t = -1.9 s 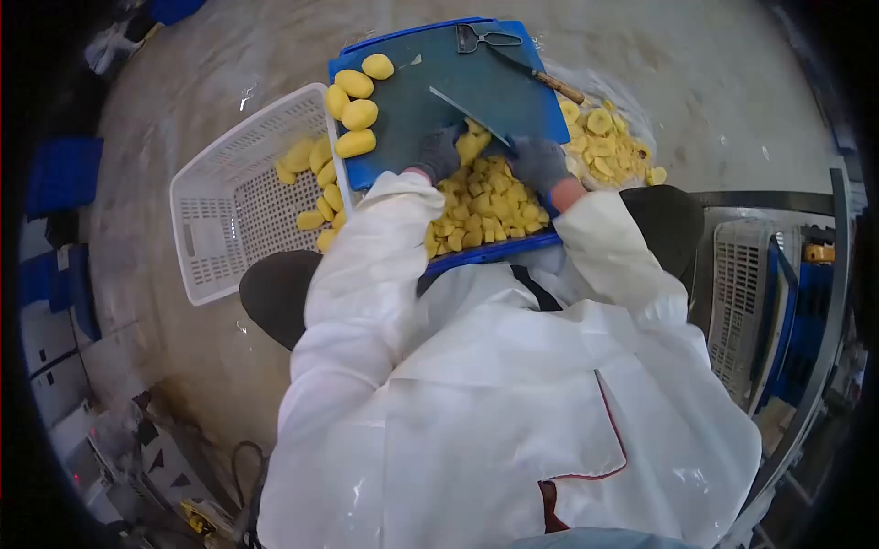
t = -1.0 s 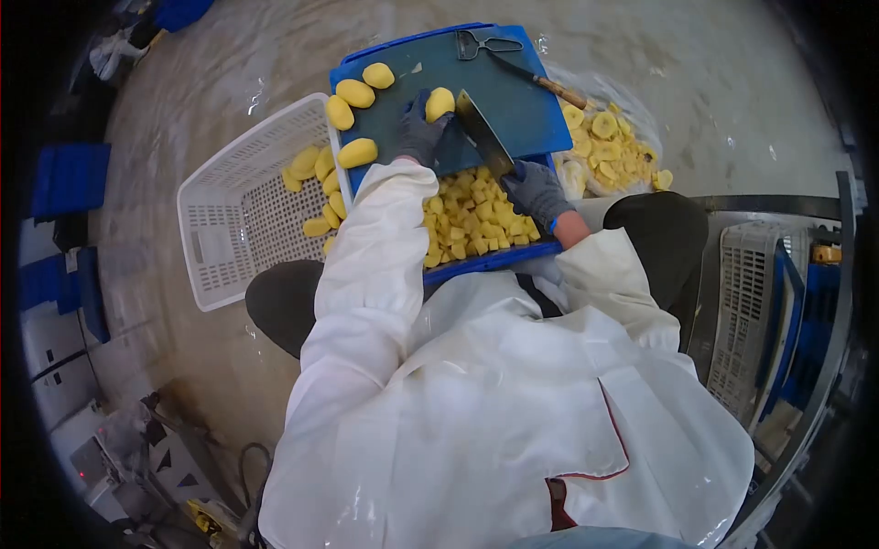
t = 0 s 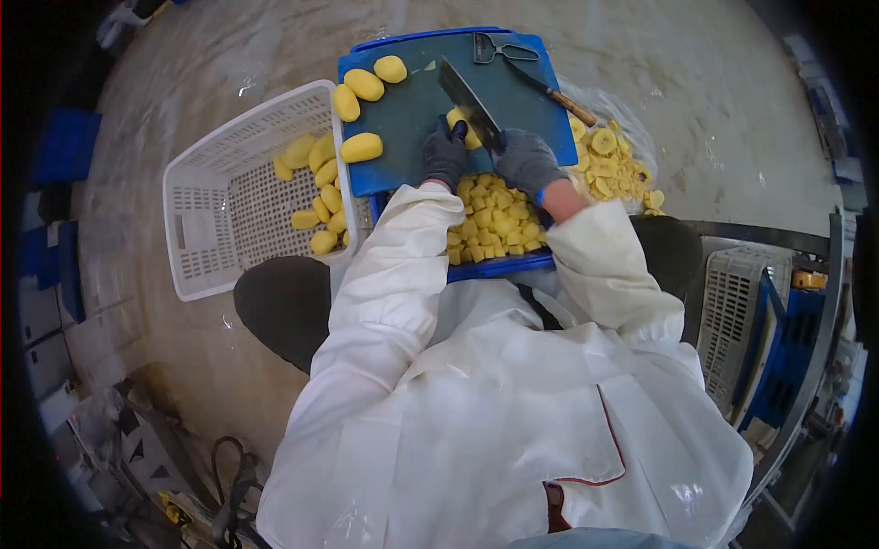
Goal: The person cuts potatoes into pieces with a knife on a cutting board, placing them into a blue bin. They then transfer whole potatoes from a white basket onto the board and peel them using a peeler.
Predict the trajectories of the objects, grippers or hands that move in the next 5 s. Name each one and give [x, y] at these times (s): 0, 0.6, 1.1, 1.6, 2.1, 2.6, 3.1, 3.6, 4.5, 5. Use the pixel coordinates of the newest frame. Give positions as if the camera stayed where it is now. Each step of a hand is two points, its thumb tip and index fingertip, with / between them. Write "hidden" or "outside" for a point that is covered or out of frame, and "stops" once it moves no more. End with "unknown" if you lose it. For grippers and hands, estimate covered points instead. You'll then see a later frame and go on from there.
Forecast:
cleaver knife: [471, 107] [498, 115] [474, 119] [474, 121] [509, 134] [467, 135] [453, 136] [497, 149] [510, 135] [431, 127]
peeled potato: [464, 129] [465, 138] [467, 146] [465, 145] [470, 147] [463, 148] [464, 149] [466, 151] hidden hidden
peeled potato half: hidden [492, 103] [492, 103] [492, 103] [492, 103] [492, 103] [492, 103] [492, 103] [459, 153] [433, 156]
left hand: [462, 122]/[445, 116] [491, 122]/[475, 108] [454, 145]/[444, 140] [466, 151]/[452, 130] [479, 165]/[462, 128] [461, 165]/[446, 140] [447, 157]/[443, 144] [446, 147]/[459, 131] [425, 160]/[420, 134] [434, 159]/[423, 145]
right hand: [493, 147]/[502, 147] [505, 157]/[515, 156] [488, 163]/[497, 163] [491, 159]/[498, 159] [518, 182]/[524, 179] [488, 184]/[494, 183] [477, 184]/[482, 181] [530, 193]/[533, 184] [538, 189]/[543, 179] [457, 169]/[465, 168]

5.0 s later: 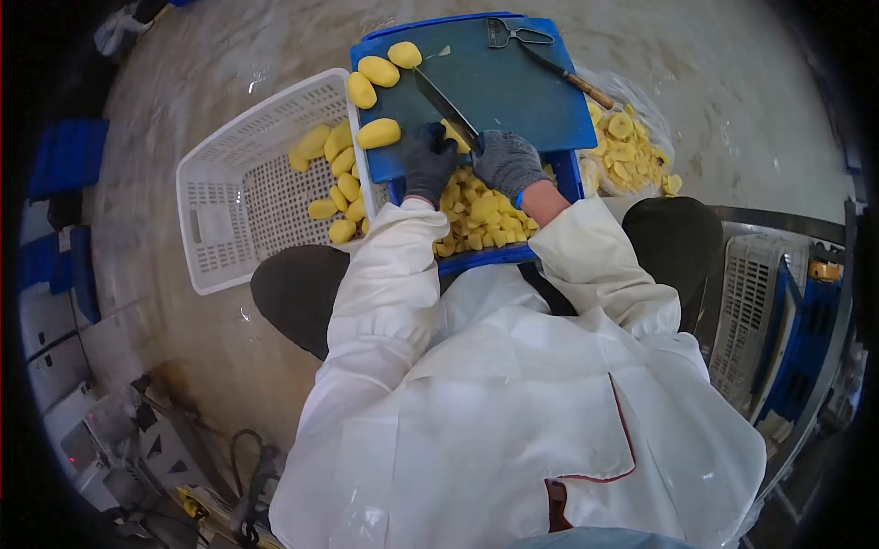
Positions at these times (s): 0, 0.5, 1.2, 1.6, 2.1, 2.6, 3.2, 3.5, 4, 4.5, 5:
cleaver knife: [449, 110] [500, 104] [506, 107] [487, 112] [479, 113] [543, 103] [625, 148] [654, 163] [653, 175] [646, 173] [638, 172]
peeled potato half: [455, 136] [465, 135] [488, 126] [487, 124] [487, 126] [495, 124] hidden hidden hidden hidden hidden
left hand: [452, 143]/[440, 129] [459, 151]/[460, 107] [478, 144]/[468, 111] [477, 142]/[470, 116] [471, 139]/[465, 121] [484, 124]/[474, 102] [462, 224]/[467, 203] [496, 229]/[497, 203] [463, 256]/[461, 237] [528, 214]/[538, 200] [506, 223]/[521, 213]
right hand: [476, 151]/[484, 151] [523, 153]/[529, 160] [524, 150]/[530, 153] [511, 155]/[516, 153] [505, 157]/[510, 159] [553, 157]/[557, 164] [630, 179]/[625, 178] [658, 175]/[650, 175] [659, 175]/[656, 184] [653, 173]/[649, 182] [648, 171]/[644, 180]

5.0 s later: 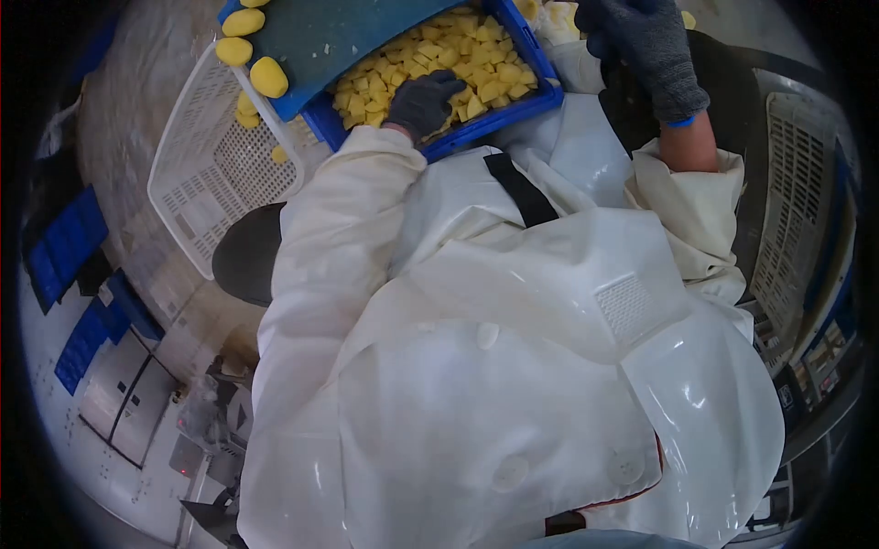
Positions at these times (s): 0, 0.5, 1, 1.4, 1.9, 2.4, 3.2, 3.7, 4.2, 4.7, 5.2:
cleaver knife: outside outside outside outside outside [374, 12] [521, 1] outside outside outside outside
small potato chunk: hidden [416, 91] [372, 10] [372, 18] [379, 12] [376, 13] [388, 58] hidden hidden hidden hidden
small potato chunk: hidden hidden hidden hidden hidden hidden hidden hidden hidden [428, 85] [369, 17]
left hand: [446, 102]/[462, 85] [412, 94]/[420, 86] outside [356, 18]/[352, 10] [377, 22]/[372, 10] [378, 19]/[367, 11] [376, 65]/[385, 46] [438, 60]/[437, 40] [422, 64]/[414, 46] [436, 96]/[433, 75] [377, 29]/[363, 2]
right hand: outside outside/[566, 3] [446, 32]/[461, 41] [427, 43]/[443, 43] [431, 42]/[444, 39] [430, 56]/[443, 54] [537, 23]/[554, 22] [502, 20]/[519, 22] [491, 24]/[505, 17] [492, 27]/[504, 14] [466, 41]/[477, 29]

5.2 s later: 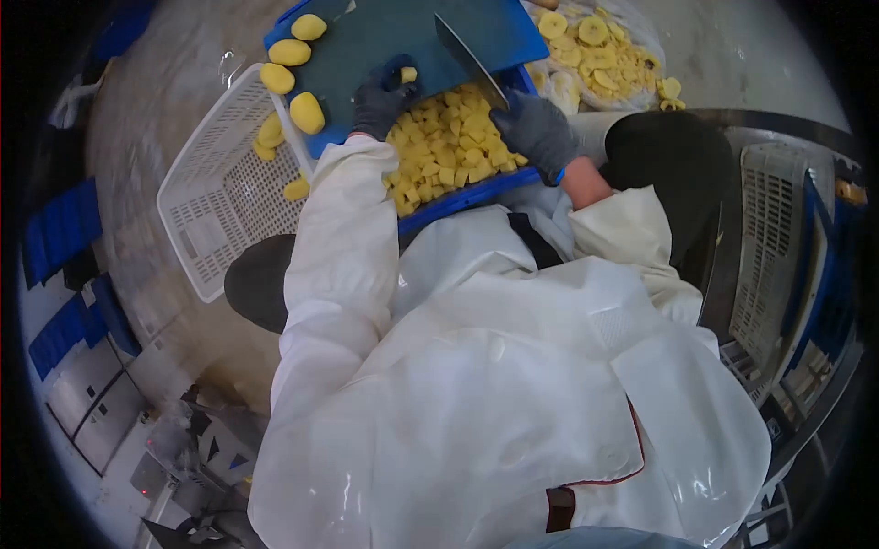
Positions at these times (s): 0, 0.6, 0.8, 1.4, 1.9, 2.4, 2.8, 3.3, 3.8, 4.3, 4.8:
cleaver knife: [472, 63] [452, 67] [449, 76] [472, 65] [478, 60] [483, 54] [489, 47] [484, 52] [477, 55] [480, 56] [471, 60]
small potato chunk: [408, 74] [407, 74] [407, 75] [439, 67] [454, 62] [459, 63] [471, 62] stops
left hand: [414, 87]/[404, 58] [408, 85]/[392, 66] [412, 88]/[396, 65] [450, 78]/[426, 48] [462, 69]/[446, 51] [479, 72]/[452, 57] [480, 71]/[463, 54] [477, 74]/[457, 59] [475, 69]/[459, 58] [470, 60]/[462, 60] [471, 59]/[460, 59]
right hand: [495, 110]/[503, 100] [492, 117]/[492, 96] [490, 121]/[488, 103] [500, 115]/[501, 98] [505, 111]/[510, 95] [505, 106]/[512, 97] [509, 101]/[518, 91] [516, 101]/[526, 96] [522, 104]/[533, 99] stops

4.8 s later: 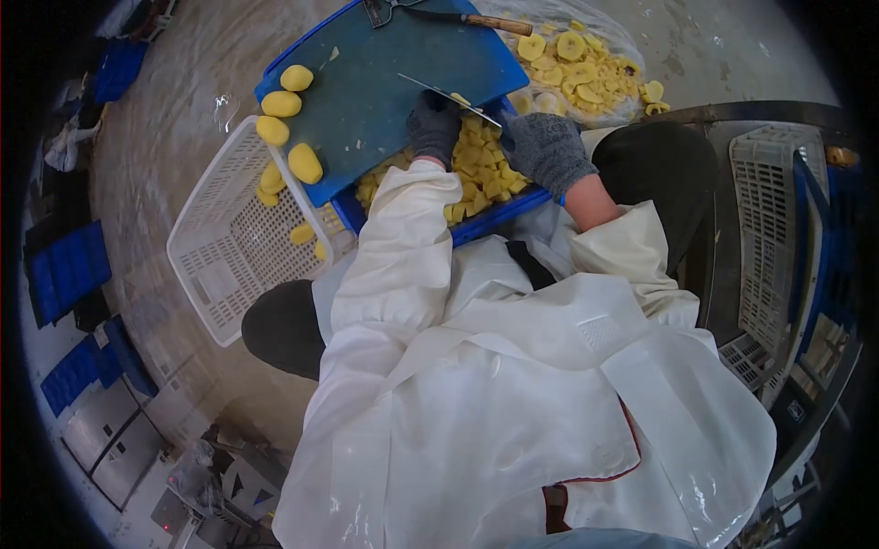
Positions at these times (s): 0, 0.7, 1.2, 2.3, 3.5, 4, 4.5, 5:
cleaver knife: [453, 102] [460, 98] [505, 73] [481, 85] [552, 95] [541, 96] stops
left hand: [455, 96]/[444, 97] [455, 96]/[440, 99] [451, 101]/[447, 98] [466, 101]/[452, 90] [403, 184]/[394, 164] [460, 170]/[459, 158] [469, 168]/[469, 157] [440, 193]/[443, 194]
right hand: [506, 141]/[514, 136] [509, 140]/[516, 134] [538, 119]/[540, 110] [500, 129]/[510, 135] [556, 127]/[563, 117] [546, 123]/[553, 110] stops

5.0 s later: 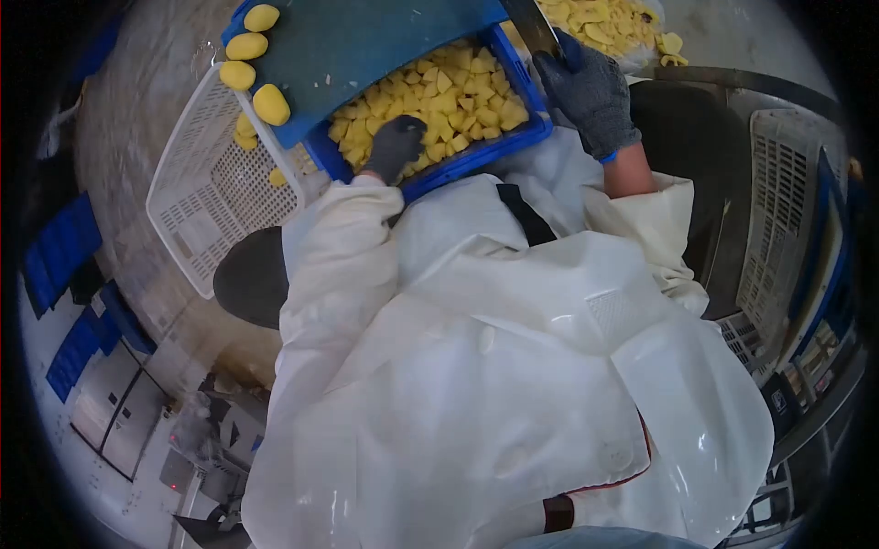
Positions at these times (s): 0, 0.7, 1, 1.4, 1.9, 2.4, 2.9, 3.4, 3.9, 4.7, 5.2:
cleaver knife: [530, 26] [522, 21] [497, 20] [429, 46] [418, 57] [413, 60] [485, 89] [368, 11] [343, 39] outside outside
long peeled potato: [271, 104] [271, 104] [271, 104] [271, 104] [271, 104] [271, 104] [264, 100] [371, 42] [372, 44] [415, 18] [414, 17]
small potato chunk: hidden [408, 107] [399, 70] [381, 45] [381, 47] [378, 55] hidden hidden hidden hidden hidden
left hand: [421, 128]/[425, 130] [396, 108]/[415, 91] [401, 75]/[402, 59] [390, 50]/[380, 38] [381, 49]/[369, 45] [366, 55]/[362, 53] [283, 112]/[280, 97] [352, 50]/[333, 40] [349, 45]/[337, 44] [386, 20]/[376, 13] [391, 11]/[362, 7]
right hand: [536, 57]/[548, 37] [530, 59]/[543, 43] [515, 68]/[529, 53] [472, 97]/[477, 77] [469, 102]/[471, 83] [471, 102]/[477, 93] [502, 100]/[488, 84] [422, 52]/[433, 34] [395, 70]/[406, 60] [401, 38]/[409, 18] [459, 12]/outside

